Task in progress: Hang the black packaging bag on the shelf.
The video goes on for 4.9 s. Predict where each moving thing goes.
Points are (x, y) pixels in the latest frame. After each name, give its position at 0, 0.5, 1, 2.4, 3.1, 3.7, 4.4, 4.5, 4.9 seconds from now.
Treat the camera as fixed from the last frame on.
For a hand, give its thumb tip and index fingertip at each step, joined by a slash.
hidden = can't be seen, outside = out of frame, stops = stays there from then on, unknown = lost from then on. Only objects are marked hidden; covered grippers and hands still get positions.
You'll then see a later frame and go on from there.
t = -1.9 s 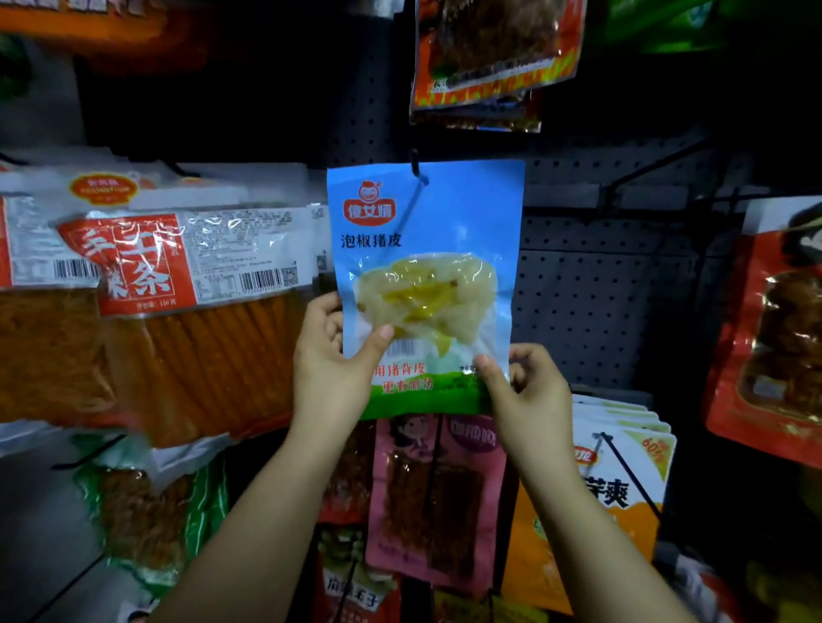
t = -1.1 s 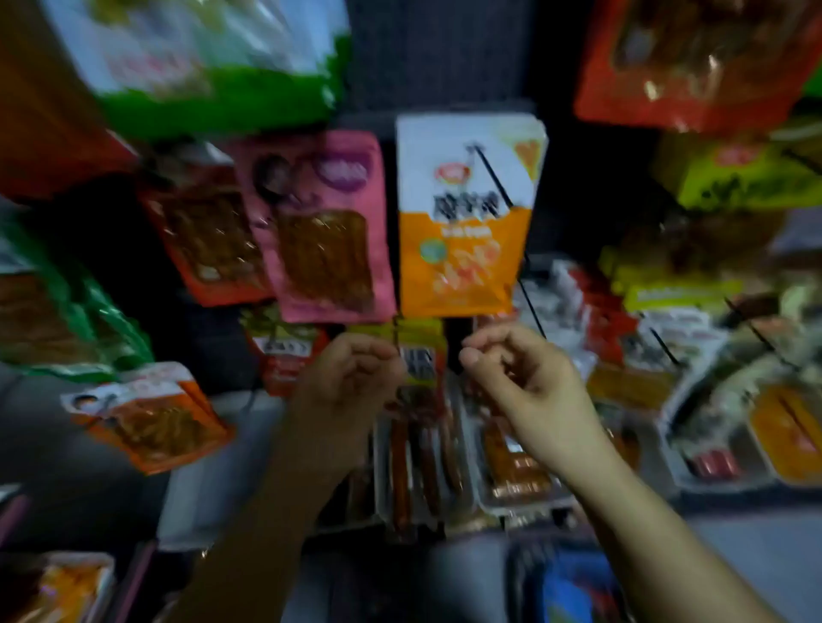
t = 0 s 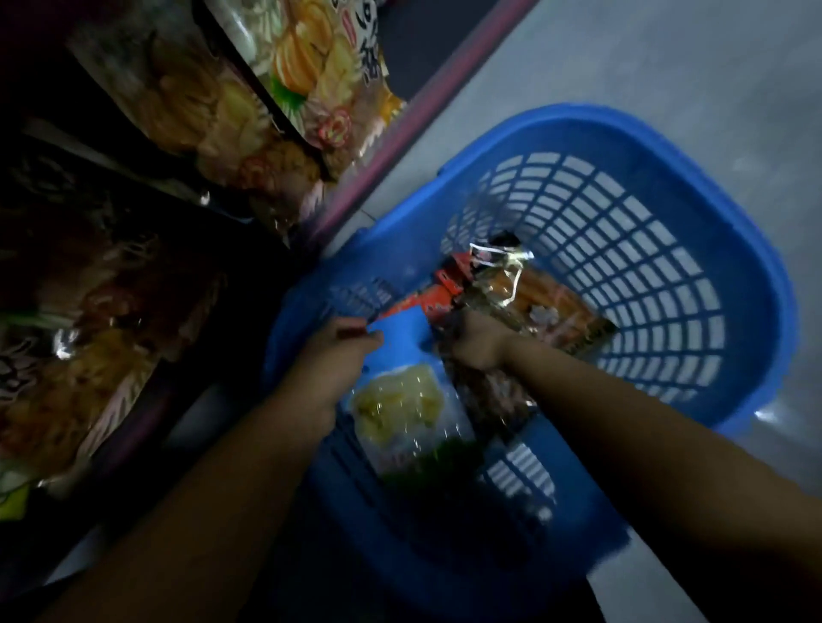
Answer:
blue pickled pork skin bag: (405, 401) (455, 362) (377, 302) hidden hidden hidden hidden hidden hidden
black and red spicy strip bag: (533, 312) (533, 312) (514, 307) hidden hidden hidden hidden hidden hidden
left hand: (378, 336)/(380, 331) (407, 297)/(402, 294) (377, 288)/(356, 266) unknown
right hand: (427, 341)/(431, 337) (486, 305)/(467, 297) (513, 270)/(526, 262) unknown

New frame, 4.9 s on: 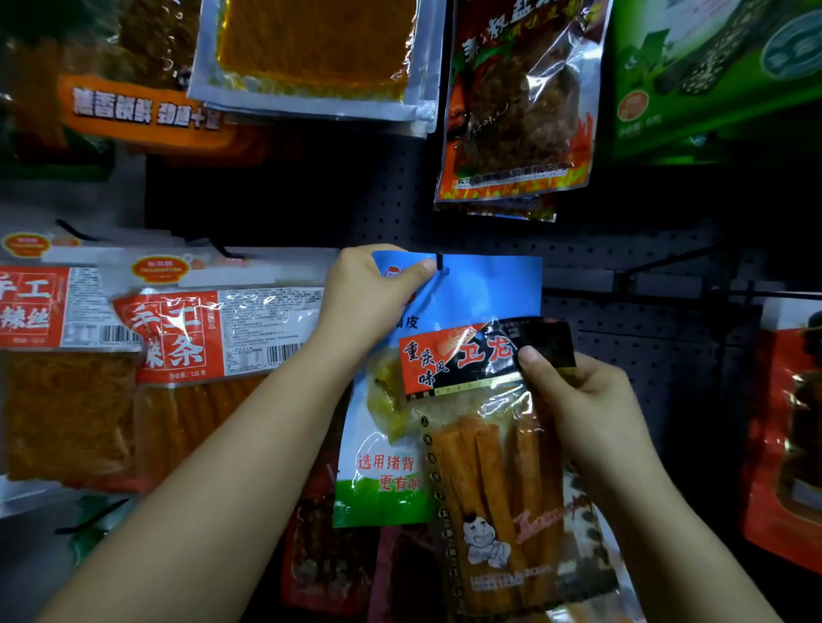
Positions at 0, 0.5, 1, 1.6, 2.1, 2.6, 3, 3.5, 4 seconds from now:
blue pickled pork skin bag: (398, 392) (419, 355) (437, 367) (416, 381) stops
black and red spicy strip bag: (503, 469) (490, 495) (512, 563) outside outside (802, 381) (763, 405) (683, 381) (633, 365)
left hand: (431, 256)/(420, 278) (400, 299)/(394, 287) (395, 359)/(357, 321) (773, 457)/(715, 438) (821, 232)/outside (786, 154)/(792, 180) (743, 194)/(731, 220) (646, 279)/(642, 287) (608, 292)/(602, 306)
right hand: (524, 349)/(525, 391) (506, 381)/(500, 403) (518, 434)/(517, 453) outside outside outside outside (737, 416)/(713, 431) (679, 434)/(692, 453)

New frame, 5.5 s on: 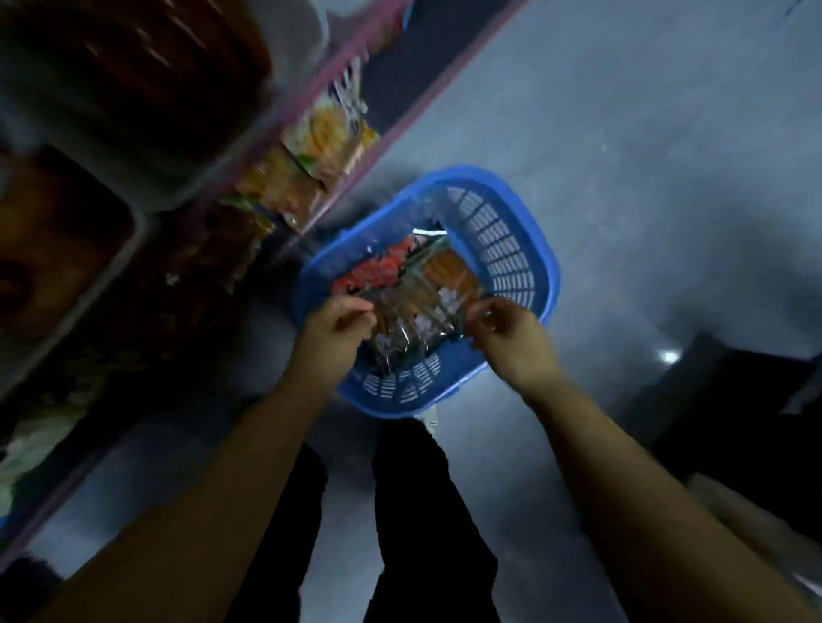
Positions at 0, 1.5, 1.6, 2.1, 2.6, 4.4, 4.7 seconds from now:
black and red spicy strip bag: (405, 308) (395, 287) (391, 288) hidden hidden hidden hidden
black and red spicy strip bag: (443, 276) (456, 275) (465, 275) hidden hidden hidden hidden
left hand: (367, 322)/(372, 313) (388, 271)/(398, 273) (381, 271)/(388, 277) unknown
right hand: (464, 315)/(460, 310) (465, 271)/(465, 270) (474, 275)/(475, 271) unknown

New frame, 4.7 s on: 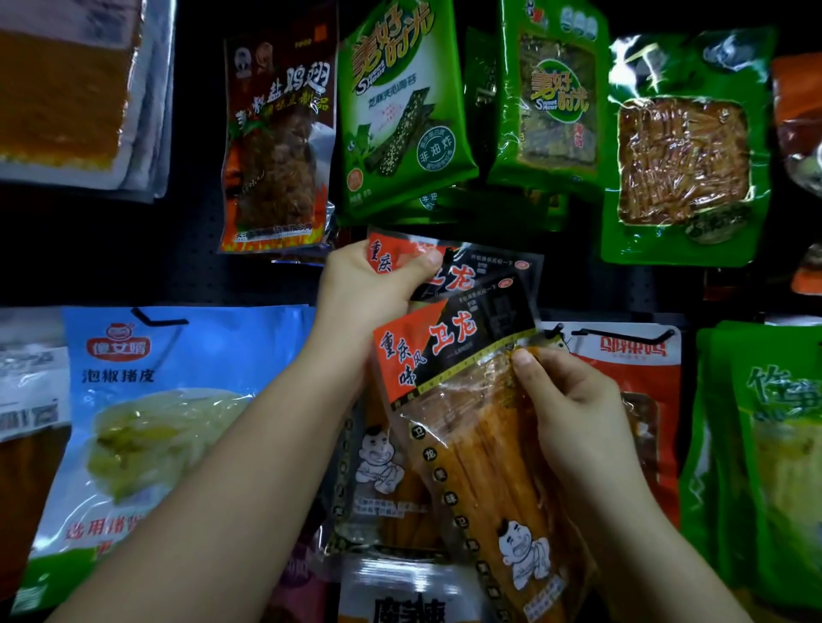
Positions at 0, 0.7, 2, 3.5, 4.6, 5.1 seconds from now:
black and red spicy strip bag: (411, 334) (399, 383) hidden hidden hidden hidden
black and red spicy strip bag: (485, 452) (466, 455) (454, 441) (433, 420) (410, 385) (408, 383)
left hand: (441, 248)/(429, 257) (414, 335)/(400, 336) (417, 328)/(416, 338) (398, 288)/(402, 304) (383, 355)/(353, 359) (397, 411)/(363, 388)
right hand: (521, 349)/(496, 366) (508, 371)/(490, 378) (512, 358)/(488, 374) (489, 309)/(486, 372) (443, 404)/(455, 413) (436, 439)/(444, 437)

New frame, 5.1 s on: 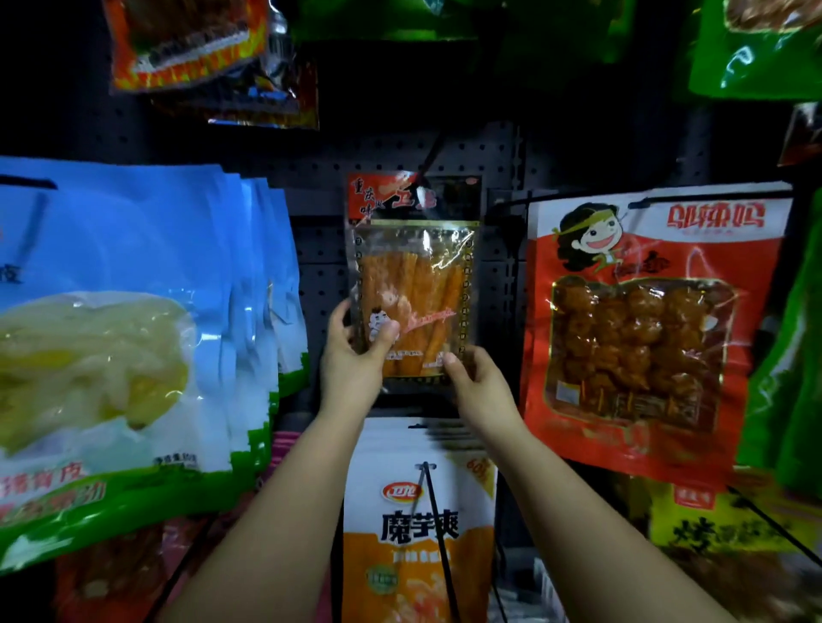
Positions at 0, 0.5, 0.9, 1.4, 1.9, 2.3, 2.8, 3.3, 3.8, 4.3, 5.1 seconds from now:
black and red spicy strip bag: (411, 283) (426, 294) (426, 294) (426, 294) (426, 294) (426, 294) (426, 294) (426, 294) (426, 294) hidden hidden
black and red spicy strip bag: hidden hidden outside outside outside outside outside outside outside (410, 321) (456, 211)
black and red spicy strip bag: hidden hidden outside outside outside outside outside outside outside (558, 531) (614, 391)
left hand: (397, 318)/(352, 294) (457, 466)/(443, 433) outside outside outside outside outside outside (481, 516)/(480, 493) (395, 221)/(389, 182) outside
right hand: (445, 349)/(451, 347) (572, 482)/(572, 462) outside outside outside outside outside outside (701, 614)/outside (557, 364)/(574, 377) (642, 221)/(655, 221)

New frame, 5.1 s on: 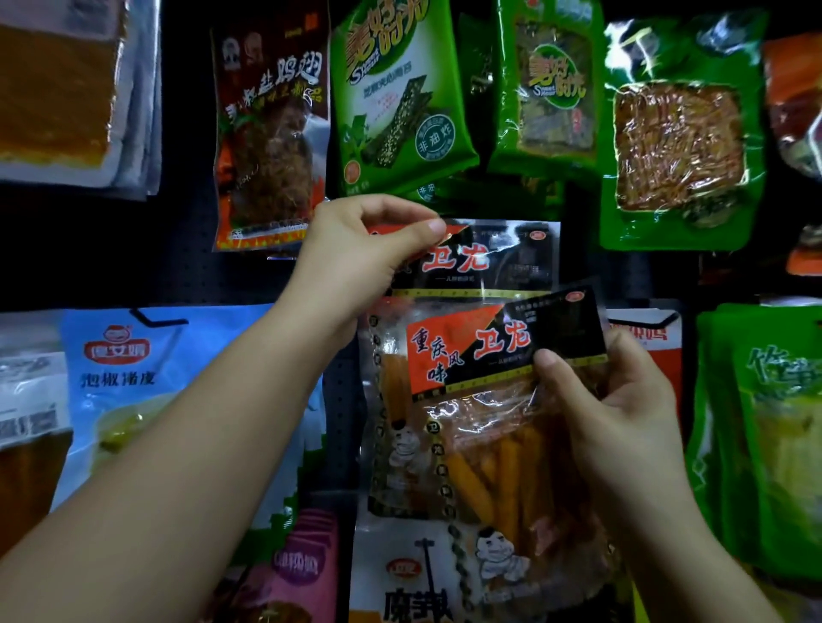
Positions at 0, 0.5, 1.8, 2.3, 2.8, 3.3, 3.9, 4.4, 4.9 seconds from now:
black and red spicy strip bag: (430, 347) (416, 353) (408, 374) (423, 321) hidden hidden hidden hidden hidden
black and red spicy strip bag: (516, 456) (505, 457) (478, 456) (463, 462) (444, 401) (439, 387) (429, 394) (420, 388) (416, 385)
left hand: (447, 221)/(438, 219) (441, 237)/(442, 239) (400, 324)/(390, 321) (429, 341)/(427, 349) (417, 272)/(419, 286) (419, 247)/(416, 260) (407, 303)/(403, 313) (393, 342)/(383, 346) (392, 420)/(373, 416)
right hand: (540, 352)/(546, 353) (527, 357)/(542, 373) (502, 389)/(504, 389) (496, 389)/(499, 380) (499, 285)/(487, 300) (491, 256)/(504, 268) (473, 329)/(469, 360) (463, 352)/(459, 377) (448, 447)/(452, 459)

